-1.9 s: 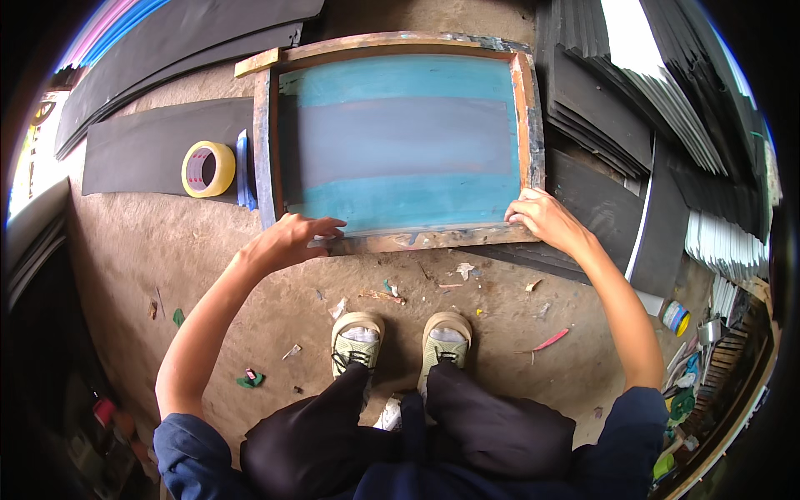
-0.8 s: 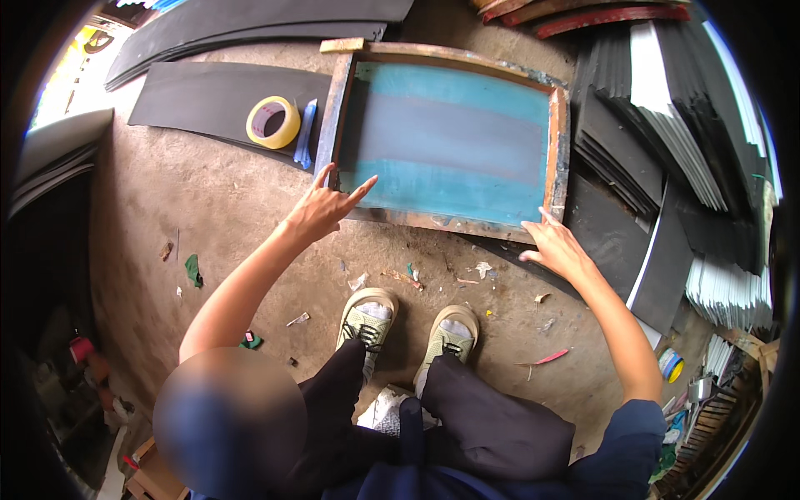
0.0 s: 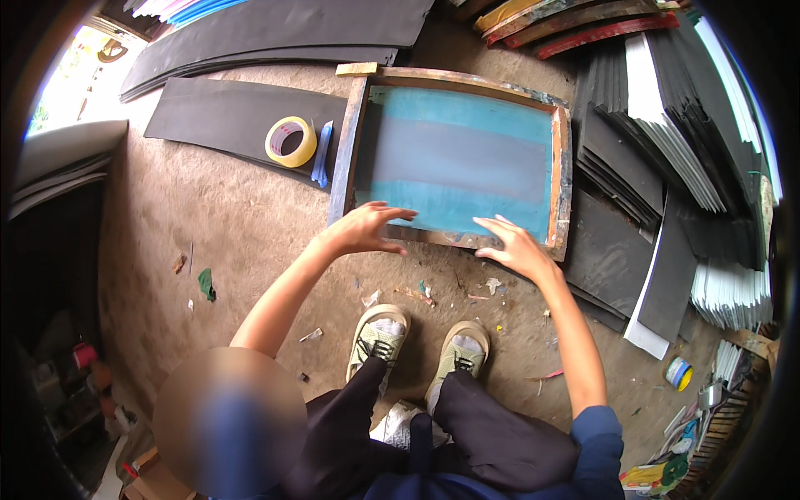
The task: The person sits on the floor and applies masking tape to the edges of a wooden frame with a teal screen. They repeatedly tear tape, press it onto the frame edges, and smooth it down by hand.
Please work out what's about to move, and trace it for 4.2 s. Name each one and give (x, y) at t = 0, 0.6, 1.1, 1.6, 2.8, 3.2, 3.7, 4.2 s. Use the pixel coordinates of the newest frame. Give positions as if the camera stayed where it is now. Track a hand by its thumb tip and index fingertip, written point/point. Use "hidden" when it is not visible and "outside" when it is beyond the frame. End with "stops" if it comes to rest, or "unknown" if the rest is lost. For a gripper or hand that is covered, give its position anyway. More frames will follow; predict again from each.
left hand: (400, 254)/(414, 214) (409, 271)/(427, 227) (402, 278)/(404, 232) (383, 246)/(343, 216) (346, 224)/(334, 208) (349, 227)/(337, 213) (348, 229)/(339, 215) (370, 231)/(366, 201)
right hand: (481, 256)/(479, 219) (447, 264)/(446, 226) (510, 268)/(536, 243) (512, 267)/(544, 245) (526, 266)/(550, 242) (479, 236)/(484, 239) (352, 228)/(359, 224) (497, 252)/(495, 227)

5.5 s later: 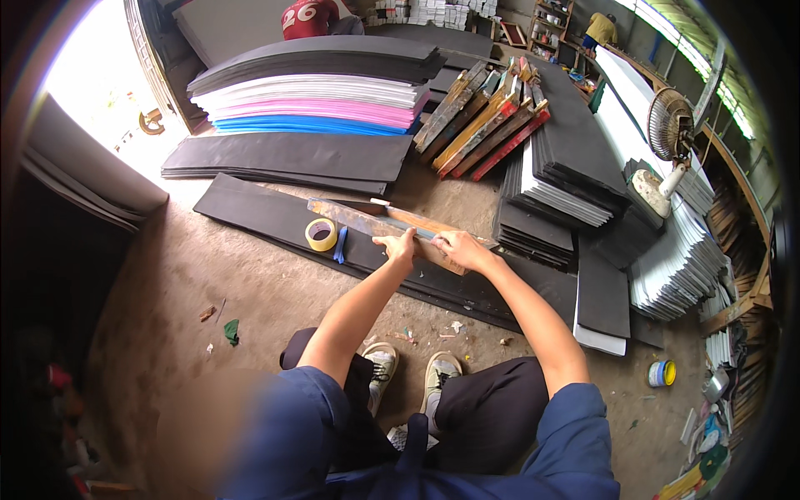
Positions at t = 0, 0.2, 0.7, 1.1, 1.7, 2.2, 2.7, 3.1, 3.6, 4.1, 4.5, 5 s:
wooden frame with teal screen: (398, 230) (391, 229) (391, 251) (423, 239) (422, 247) (423, 244) stops
left hand: (414, 226)/(372, 238) (401, 229)/(366, 231) (349, 259)/(334, 233) (365, 257)/(363, 236) (367, 254)/(361, 239) (409, 262)/(412, 245) (455, 264)/(456, 257) (456, 262)/(454, 258) (395, 268)/(392, 265) (318, 291)/(310, 293) (328, 254)/(323, 239) (320, 241)/(321, 231)
right hand: (433, 242)/(434, 240) (427, 234)/(428, 232) (444, 254)/(461, 246) (481, 251)/(493, 243) (471, 256)/(482, 249) (475, 266)/(486, 253) (468, 283)/(480, 265) (468, 282)/(479, 264) (469, 283)/(478, 269) (418, 272)/(413, 263) (346, 233)/(334, 220) (342, 226)/(342, 219)

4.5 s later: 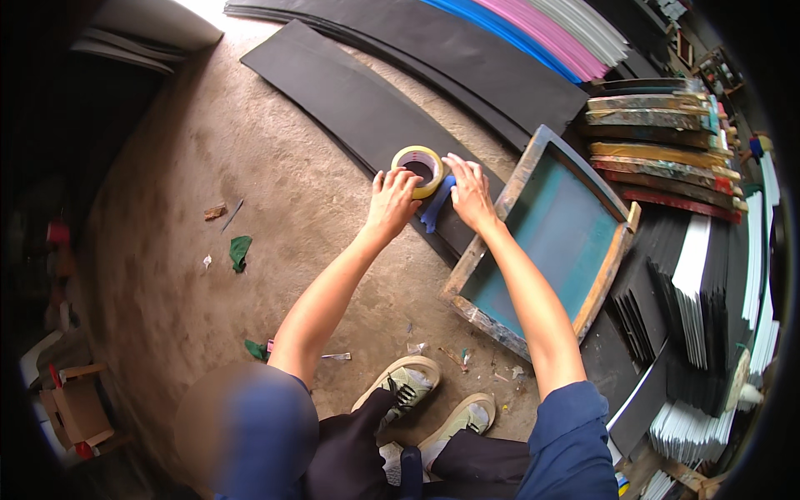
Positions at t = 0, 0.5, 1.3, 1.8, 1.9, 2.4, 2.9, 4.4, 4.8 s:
yellowish tape roll: (416, 171) (425, 171) (634, 370) (590, 394) (593, 405) (551, 392) (503, 354) (457, 317) (463, 313)
left hand: (415, 202)/(418, 179) (416, 192)/(424, 179) (643, 342)/(631, 330) (626, 372)/(596, 339) (620, 383)/(591, 350) (568, 365)/(548, 337) (521, 342)/(492, 306) (449, 290)/(419, 266) (454, 287)/(423, 266)
right hand: (455, 186)/(448, 160) (458, 180)/(463, 170) (646, 357)/(672, 349) (633, 368)/(638, 365) (626, 357)/(630, 357) (614, 359)/(628, 354) (655, 369)/(674, 377) (541, 367)/(585, 375) (545, 367)/(587, 371)

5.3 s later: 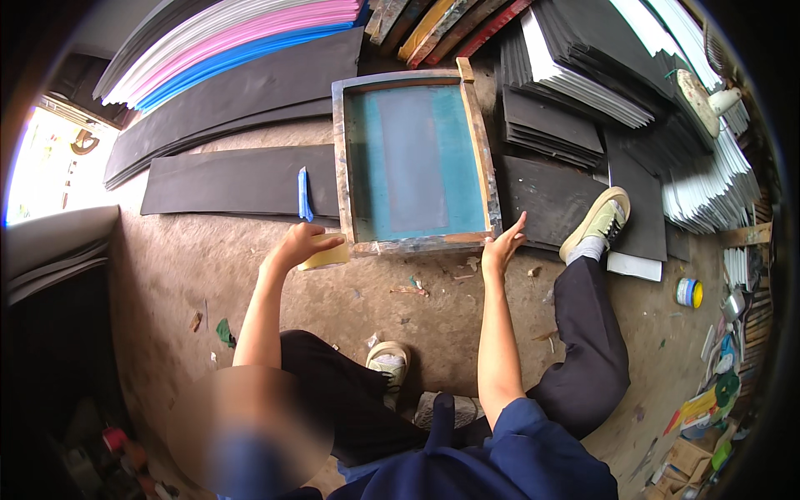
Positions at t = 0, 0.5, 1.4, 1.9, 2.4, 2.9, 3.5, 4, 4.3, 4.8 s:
yellowish tape roll: (324, 252) (321, 261) (319, 257) (321, 252) (282, 249) (282, 249) (325, 249) (328, 249) (334, 251) (333, 256)
blue utility knife: (304, 194) (304, 194) (304, 194) (304, 194) (294, 196) (340, 201) (363, 265) (357, 257) (366, 288) (360, 232)
left hand: (341, 241)/(318, 243) (343, 243)/(324, 247) (340, 242)/(327, 245) (343, 246)/(332, 247) (311, 204)/(295, 203) (348, 225)/(342, 221) (358, 246)/(349, 240) (360, 245)/(350, 240) (358, 245)/(347, 240) (346, 244)/(334, 247)
right hand: (493, 240)/(530, 213) (495, 240)/(533, 216) (498, 243)/(534, 220) (380, 263)/(378, 233) (356, 248)/(356, 242) (350, 202)/(351, 204) (368, 275)/(381, 268) (362, 272)/(375, 263) (369, 300)/(382, 292) (374, 244)/(381, 238)

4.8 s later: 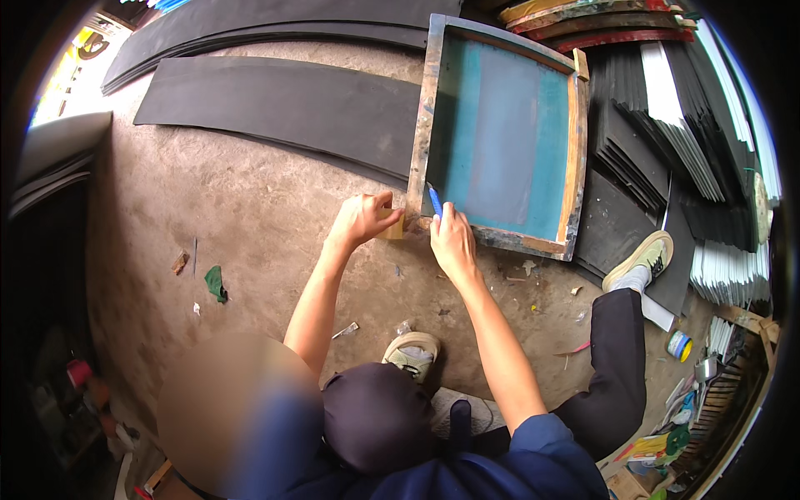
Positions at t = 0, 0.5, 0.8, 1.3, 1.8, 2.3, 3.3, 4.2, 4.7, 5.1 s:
yellowish tape roll: (390, 224) (326, 217) (357, 191) stops
blue utility knife: (436, 205) (405, 209) (379, 211) (388, 238) stops
left hand: (403, 210)/(385, 209) (332, 228)/(317, 215) (371, 215)/(362, 205) (426, 201)/(430, 189) (418, 208)/(418, 204) (417, 214)/(417, 207) (415, 198)/(406, 185) (422, 203)/(417, 193) (416, 212)/(416, 207) (418, 207)/(416, 207)
right hand: (437, 218)/(446, 214) (400, 217)/(407, 215) (379, 213)/(391, 202) (526, 193)/(520, 179) (547, 236)/(549, 230) (552, 235)/(552, 233) (605, 247)/(607, 240) (580, 229)/(581, 228) (560, 236)/(563, 233) (560, 230)/(560, 227)

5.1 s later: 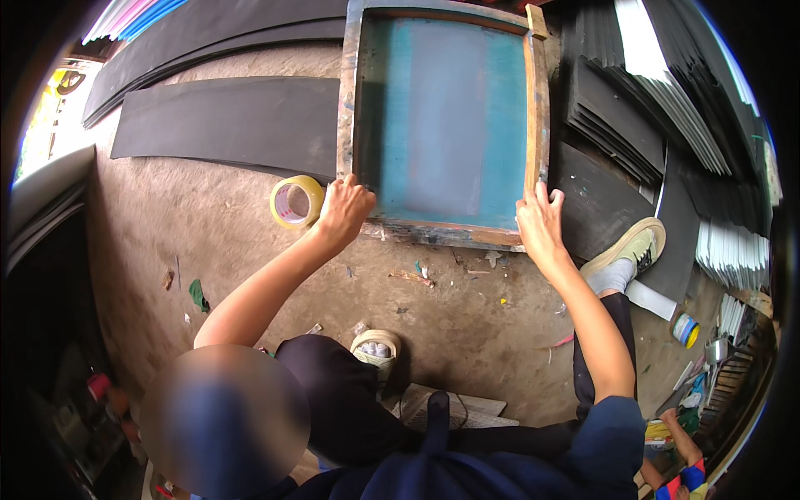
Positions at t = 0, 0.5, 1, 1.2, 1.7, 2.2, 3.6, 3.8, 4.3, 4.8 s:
left hand: (357, 208)/(356, 208) (357, 206)/(357, 204) (359, 205)/(362, 204) (359, 204)/(363, 204) (360, 203)/(364, 202) (359, 202)/(361, 193) (489, 227)/(508, 237) (501, 234)/(514, 241) (507, 221)/(510, 197) (473, 222)/(503, 226)
right hand: (525, 215)/(525, 211) (521, 217)/(520, 211) (521, 216)/(520, 210) (520, 217)/(520, 210) (519, 218)/(518, 208) (519, 209)/(516, 197) (520, 187)/(537, 166) stops

